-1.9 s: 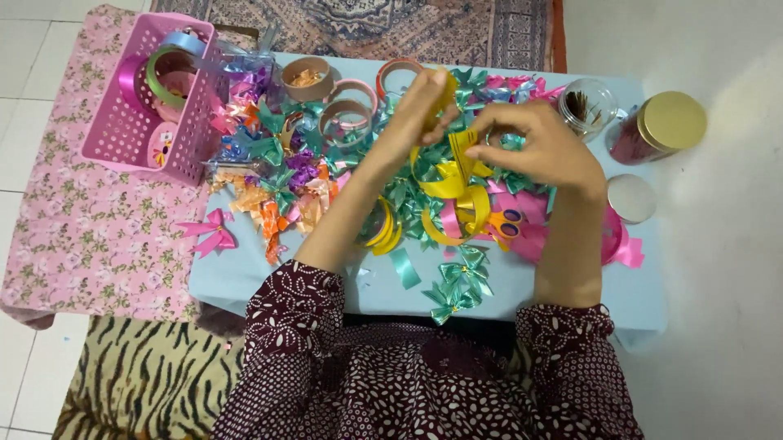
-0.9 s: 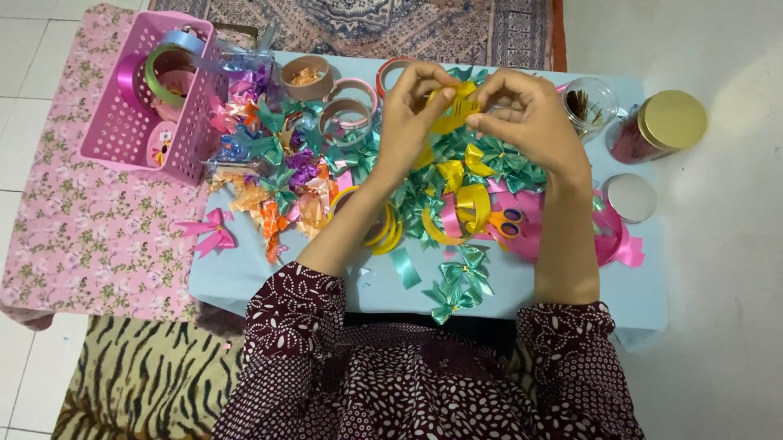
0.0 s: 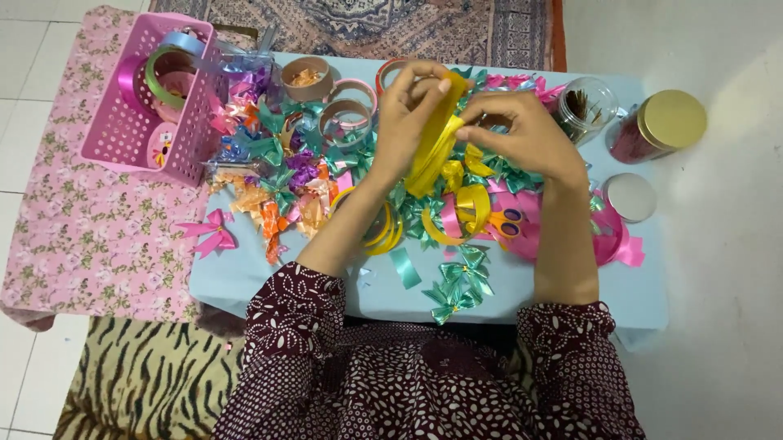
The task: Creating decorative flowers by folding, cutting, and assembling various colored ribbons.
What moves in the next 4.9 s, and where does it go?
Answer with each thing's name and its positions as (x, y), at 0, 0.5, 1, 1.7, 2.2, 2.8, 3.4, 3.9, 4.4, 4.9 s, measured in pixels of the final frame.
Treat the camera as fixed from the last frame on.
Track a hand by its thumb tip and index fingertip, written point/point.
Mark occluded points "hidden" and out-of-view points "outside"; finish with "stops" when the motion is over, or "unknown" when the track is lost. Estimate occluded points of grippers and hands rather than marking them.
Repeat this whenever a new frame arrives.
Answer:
yellow ribbon strip: (434, 149) (448, 154) (450, 154) (441, 145) (451, 137) (409, 105) (413, 94) (391, 79) (411, 140) (426, 167)
left hand: (446, 88)/(448, 72) (459, 110)/(471, 97) (475, 112)/(468, 104) (448, 101)/(453, 94) (438, 85)/(448, 61) (368, 43)/(351, 7) (335, 39)/(325, 6) (321, 43)/(309, 4) (379, 55)/(387, 35) (438, 98)/(456, 82)
right hand: (462, 139)/(461, 134) (470, 118)/(472, 114) (478, 104)/(487, 98) (470, 100)/(474, 95) (462, 106)/(464, 105) (455, 184)/(433, 171) (499, 197)/(460, 148) (488, 140)/(467, 138) (470, 120)/(470, 101) (465, 129)/(456, 121)

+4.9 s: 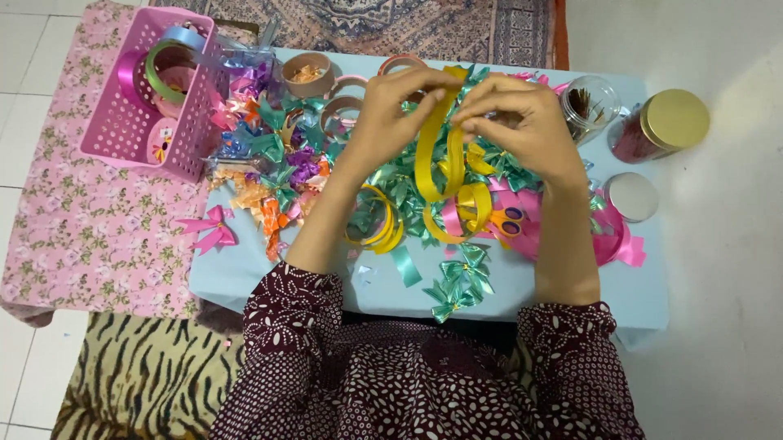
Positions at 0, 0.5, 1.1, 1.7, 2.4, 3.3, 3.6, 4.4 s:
yellow ribbon strip: (428, 165) (447, 153) (431, 160) (431, 155) (436, 151) (414, 156) (416, 157) (414, 163)
left hand: (441, 96)/(458, 81) (449, 112)/(448, 74) (455, 117)/(450, 81) (449, 118)/(455, 65) (452, 108)/(458, 100) (449, 112)/(453, 101) (451, 113)/(455, 105) (456, 120)/(447, 97)
right hand: (467, 127)/(458, 119) (466, 105)/(469, 91) (459, 110)/(468, 103) (464, 104)/(450, 87) (469, 93)/(468, 81) (476, 111)/(478, 96) (476, 111)/(476, 93) (479, 118)/(482, 107)

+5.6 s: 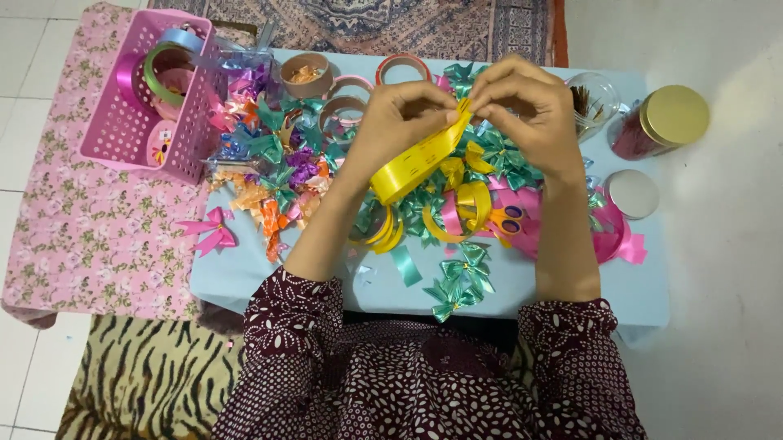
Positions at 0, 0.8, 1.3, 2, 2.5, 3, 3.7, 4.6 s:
yellow ribbon strip: (418, 160) (433, 159) (427, 159) (463, 100) (435, 167) (427, 170) (423, 161) (417, 154)
left hand: (452, 117)/(456, 110) (459, 102)/(462, 89) (454, 107)/(456, 100) (457, 114)/(458, 102) (461, 113)/(462, 102) (456, 108)/(458, 98) (449, 105)/(454, 93) (447, 100)/(449, 94)
right hand: (477, 108)/(473, 106) (477, 88)/(478, 79) (473, 111)/(472, 105) (474, 109)/(472, 104) (463, 102)/(459, 95) (468, 98)/(462, 87) (462, 98)/(457, 82) (461, 101)/(458, 84)

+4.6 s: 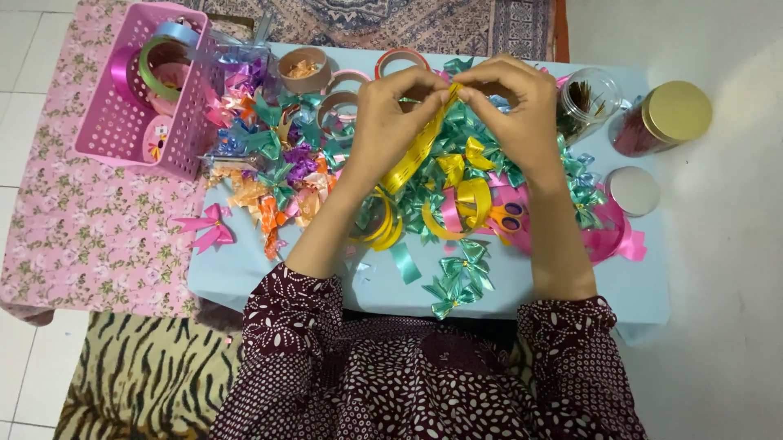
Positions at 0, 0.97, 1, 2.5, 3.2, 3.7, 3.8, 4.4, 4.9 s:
yellow ribbon strip: (416, 152) (411, 159) (410, 159) (407, 166) (411, 169) (414, 178) (415, 180) stops
orange and pink scissors: (503, 215) (503, 215) (503, 215) (503, 197) (461, 191) (448, 198) stops
curled yellow ribbon: (472, 200) (472, 200) (472, 200) (491, 163) (481, 210) (519, 196) stops
left hand: (446, 97)/(448, 90) (440, 109)/(443, 103) (438, 111)/(442, 105) (416, 136)/(414, 131) (422, 142)/(419, 137) (429, 151)/(426, 146) (428, 154)/(427, 148) (428, 157)/(428, 151) (433, 163)/(433, 158)
right hand: (460, 97)/(457, 80) (466, 107)/(458, 91) (468, 111)/(459, 95) (512, 213)/(513, 194) (467, 206)/(464, 169) (450, 213)/(449, 179) (451, 213)/(449, 179) (454, 210)/(450, 180) (459, 211)/(452, 180)

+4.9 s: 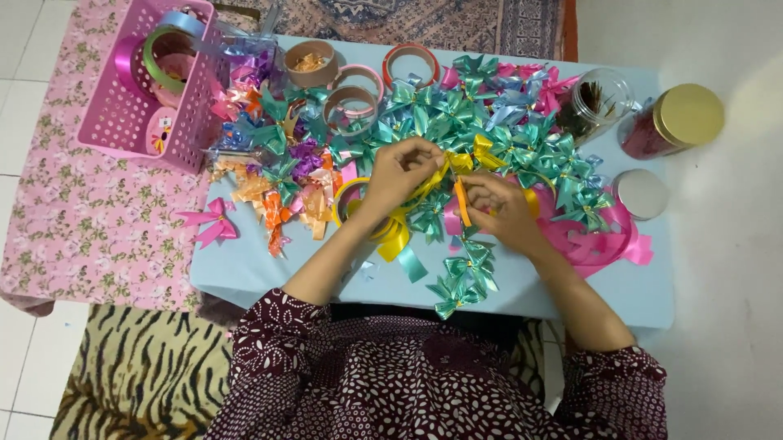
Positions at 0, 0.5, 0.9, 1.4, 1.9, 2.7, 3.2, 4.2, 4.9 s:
yellow ribbon strip: (427, 183) (419, 179) (413, 180) (457, 174) (452, 83) (435, 131) (452, 141) (449, 135) (446, 133)
left hand: (442, 162)/(442, 158) (429, 149)/(431, 146) (433, 148)/(433, 146) (465, 168)/(470, 158) (457, 95)/(436, 59) (455, 161)/(455, 158) (452, 161)/(456, 158) (447, 151)/(446, 136) (456, 159)/(452, 144)
right hand: (466, 211)/(460, 180) (477, 206)/(472, 178) (482, 218)/(461, 195) (476, 178)/(470, 154) (499, 93)/(509, 83) (468, 152)/(469, 148) (477, 154)/(492, 160) (466, 162)/(475, 157) (463, 160)/(471, 152)

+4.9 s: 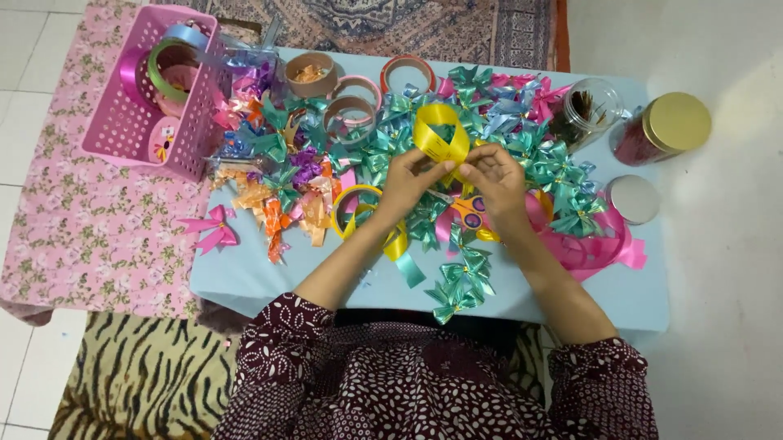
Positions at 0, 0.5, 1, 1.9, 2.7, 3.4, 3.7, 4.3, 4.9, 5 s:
yellow ribbon strip: (442, 139) (435, 137) (444, 143) (446, 147) (448, 150) (450, 154) (451, 153) (456, 163) (464, 175) (462, 176)
left hand: (453, 165)/(448, 150) (444, 159)/(439, 145) (450, 170)/(445, 153) (448, 172)/(447, 154) (446, 173)/(447, 156) (448, 174)/(447, 160) (447, 173)/(447, 162) (451, 178)/(452, 167) (454, 191)/(450, 188) (451, 189)/(450, 186)
right hand: (459, 166)/(467, 158) (460, 165)/(465, 154) (458, 169)/(463, 158) (457, 172)/(463, 166) (457, 174)/(467, 168) (457, 175)/(467, 169) (459, 174)/(470, 168) (481, 152)/(464, 155) (476, 163)/(476, 168) (472, 168)/(471, 171)

